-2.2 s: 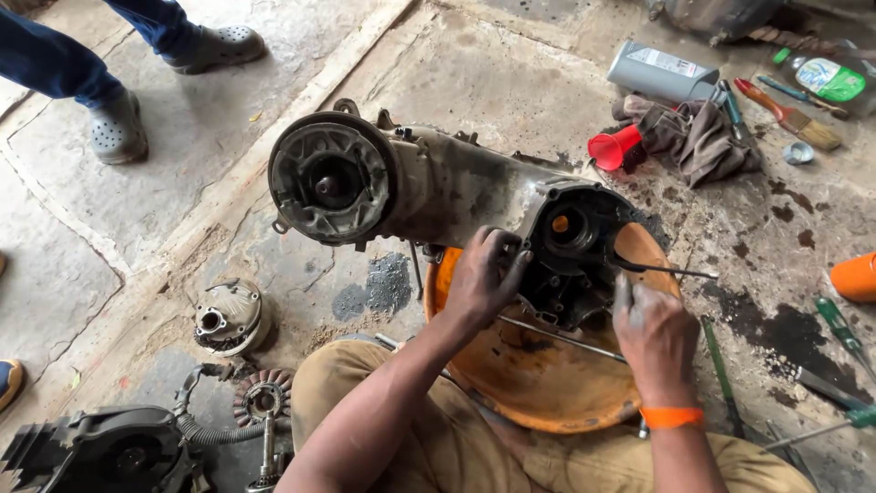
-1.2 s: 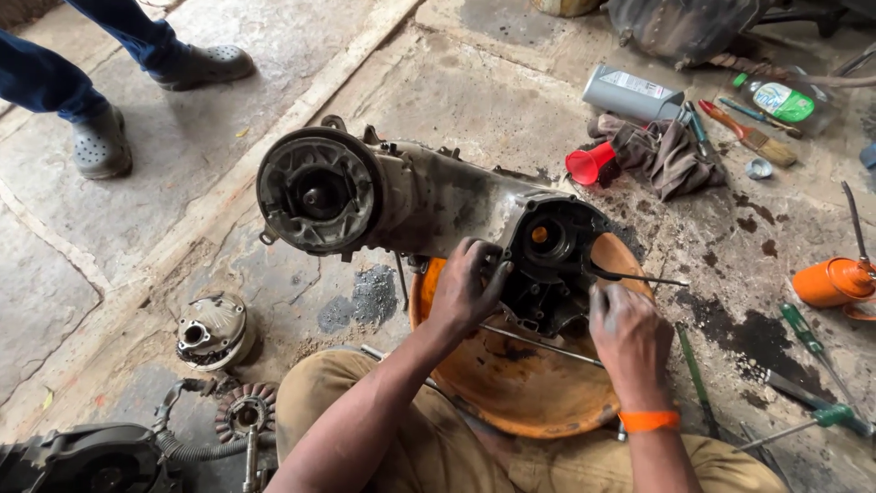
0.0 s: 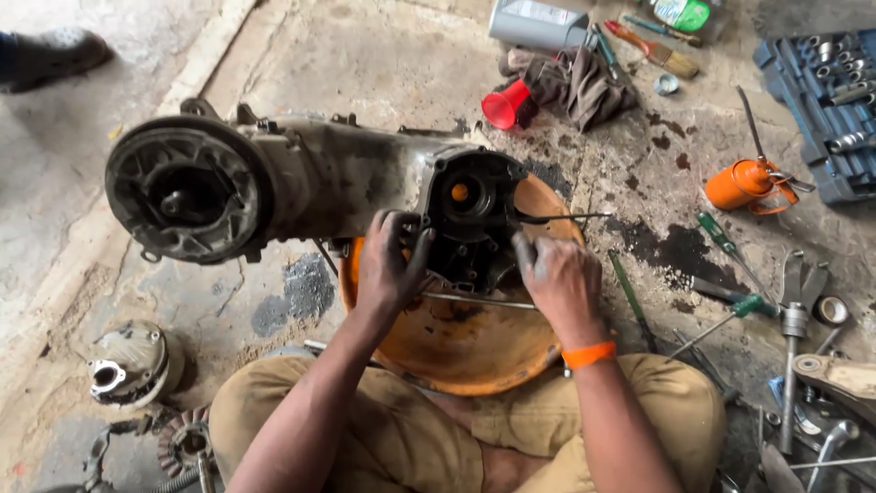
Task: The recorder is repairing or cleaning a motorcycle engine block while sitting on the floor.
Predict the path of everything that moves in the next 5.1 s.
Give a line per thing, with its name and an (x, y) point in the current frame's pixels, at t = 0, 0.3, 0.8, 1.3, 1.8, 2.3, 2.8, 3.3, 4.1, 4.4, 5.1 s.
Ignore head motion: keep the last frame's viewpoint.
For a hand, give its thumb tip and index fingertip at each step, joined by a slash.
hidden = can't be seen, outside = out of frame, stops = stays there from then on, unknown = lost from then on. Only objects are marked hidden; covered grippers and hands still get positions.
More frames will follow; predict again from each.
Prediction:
scooter engine crankcase: (342, 178) (344, 181) (342, 182) (342, 181) (342, 183) (340, 181) (337, 183) (347, 181) (363, 179) stops
green-tipped hacksaw blade: (631, 299) (631, 299) (631, 299) (631, 299) (631, 299) (631, 299) (631, 299) (631, 299) (652, 312) (623, 220) (705, 277)
right hand: (523, 239)/(538, 258) (518, 243)/(540, 261) (515, 238)/(534, 250) (514, 238)/(538, 261) (511, 239)/(534, 255) (512, 240)/(534, 243) (515, 238)/(532, 243) (522, 224)/(529, 247) (653, 279)/(659, 279) (618, 213)/(614, 210) (659, 238)/(655, 243)

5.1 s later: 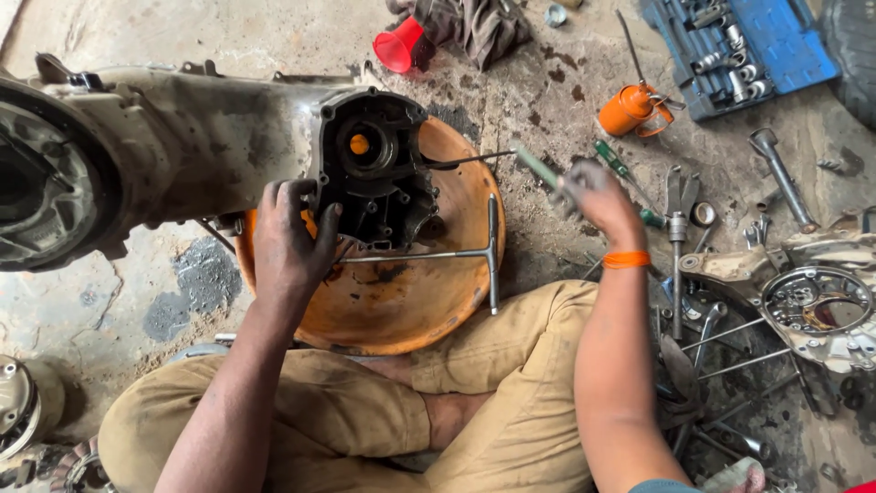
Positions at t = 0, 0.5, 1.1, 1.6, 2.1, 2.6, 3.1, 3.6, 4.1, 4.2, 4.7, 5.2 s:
green-tipped hacksaw blade: (602, 212) (573, 213) (551, 224) (598, 222) (565, 207) (553, 197) (557, 197) (561, 198) (599, 210) (605, 209) (575, 201) (595, 205)
right hand: (559, 180)/(556, 185) (524, 191)/(520, 181) (510, 174)/(514, 176) (534, 160)/(538, 155) (523, 170)/(526, 166) (526, 172)/(527, 165) (521, 194)/(534, 202) (504, 183)/(517, 179) (530, 197)/(540, 200) (531, 199)/(544, 200) (511, 184)/(520, 184) (530, 174)/(535, 162)

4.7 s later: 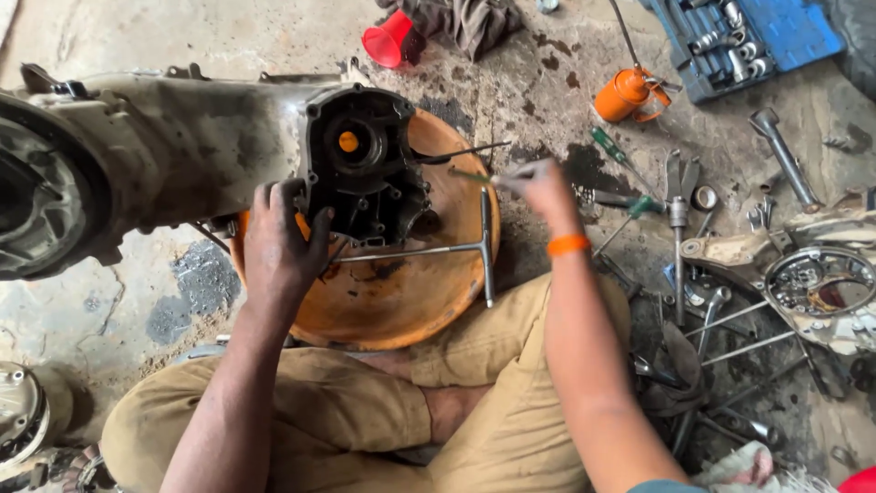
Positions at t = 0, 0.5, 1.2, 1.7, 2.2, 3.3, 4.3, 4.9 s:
scooter engine crankcase: (205, 151) (191, 161) (169, 170) (174, 161) (190, 157) (187, 158) (184, 151) (192, 151)
green-tipped hacksaw blade: (568, 193) (589, 196) (492, 163) (485, 138) (495, 145) (489, 148) (488, 167) (508, 165)
left hand: (327, 214)/(296, 182) (322, 218)/(290, 188) (308, 206)/(278, 183) (314, 200)/(279, 175) stops
right hand: (504, 178)/(513, 178) (522, 168)/(527, 155) (443, 165)/(437, 155) (416, 160)/(419, 150) (417, 165)/(418, 158) (423, 159)/(419, 147) (409, 166)/(412, 162) (412, 163)/(414, 159)

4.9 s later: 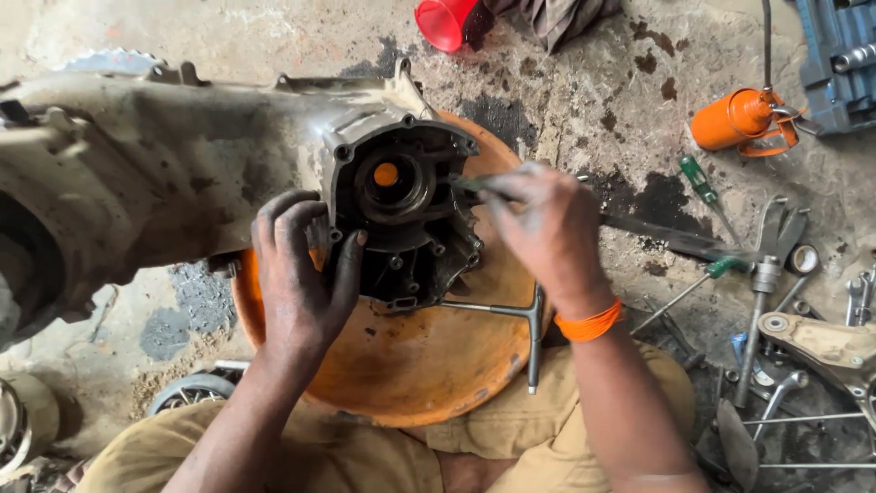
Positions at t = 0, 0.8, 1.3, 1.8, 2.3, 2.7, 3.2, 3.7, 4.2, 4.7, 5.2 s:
scooter engine crankcase: (199, 167) (199, 175) (198, 173) (184, 176) (207, 188) (183, 186) (171, 199) (191, 196) (191, 194) (202, 186) (202, 182)
green-tipped hacksaw blade: (602, 219) (594, 233) (582, 229) (572, 183) (593, 236) (594, 213) (629, 183) (715, 227) (659, 227) (664, 217) (659, 219)
left hand: (355, 237)/(317, 205) (356, 237)/(318, 207) (359, 236)/(321, 204) (351, 238)/(311, 205) (351, 241)/(316, 212) (340, 244)/(306, 214) (337, 253)/(303, 220) (352, 252)/(319, 218) (356, 250)/(323, 215) stops
right hand: (478, 193)/(480, 187) (460, 199)/(467, 198) (570, 182)/(548, 164) (584, 170)/(580, 163) (596, 259)/(614, 262) (552, 249)/(561, 261) (594, 211)/(587, 217) (616, 206)/(609, 186) (567, 212)/(542, 215) (543, 199)/(533, 204) (534, 196)/(522, 203)

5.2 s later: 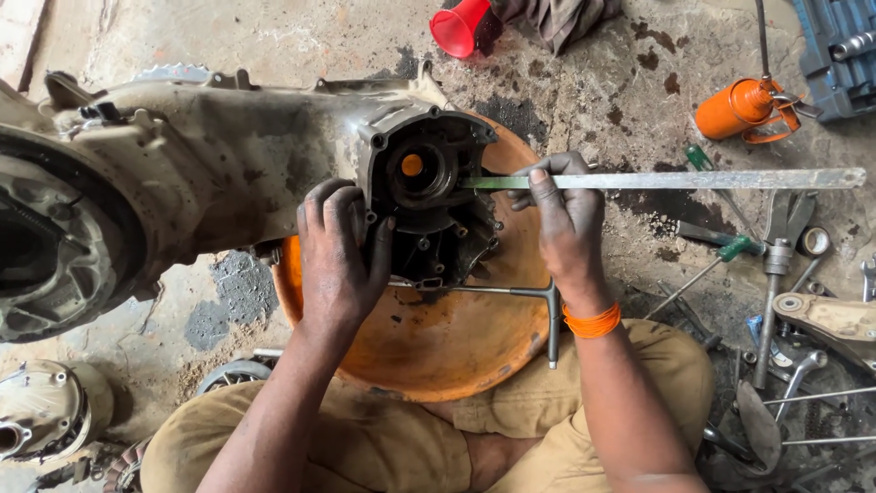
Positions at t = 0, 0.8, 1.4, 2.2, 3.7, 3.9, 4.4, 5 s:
green-tipped hacksaw blade: (664, 181) (632, 211) (607, 267) (600, 278) (616, 265) (618, 211) (596, 261) (649, 207)
right hand: (545, 167)/(534, 175) (497, 177)/(494, 171) (475, 192)/(479, 185) (484, 192)/(485, 185) (492, 181)/(490, 171) (487, 173)/(485, 164) (490, 183)/(484, 169) (492, 174)/(490, 166)

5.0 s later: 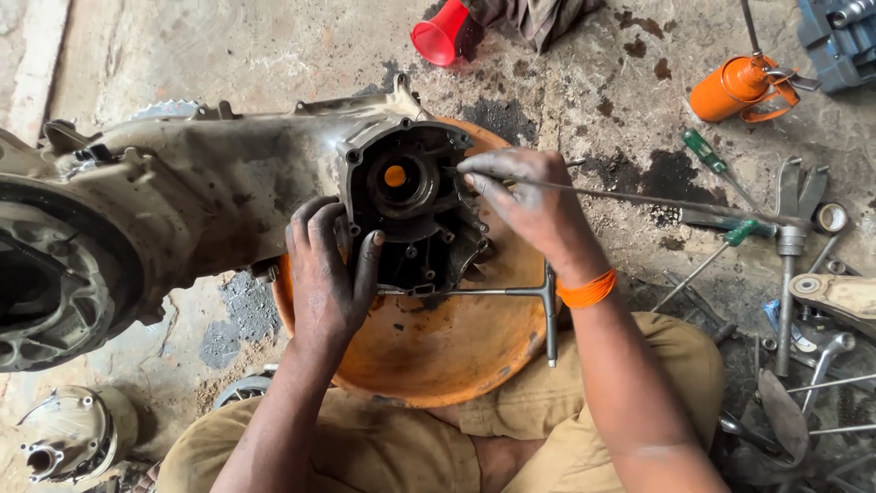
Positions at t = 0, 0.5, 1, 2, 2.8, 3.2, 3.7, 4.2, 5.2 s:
green-tipped hacksaw blade: (630, 197) (582, 269) (562, 251) (627, 157) (626, 205) (589, 203) (583, 240) (515, 120) (525, 311)
left hand: (377, 234)/(338, 203) (374, 233)/(337, 206) (369, 235)/(338, 205) (374, 235)/(340, 202) (369, 232)/(331, 198) (342, 225)/(334, 212) stops
right hand: (470, 178)/(467, 170) (470, 184)/(458, 177) (473, 191)/(463, 179) (520, 149)/(521, 133) (478, 193)/(473, 179) (437, 196)/(436, 186) (428, 205)/(435, 210) (409, 187)/(412, 173) (430, 211)/(431, 201)

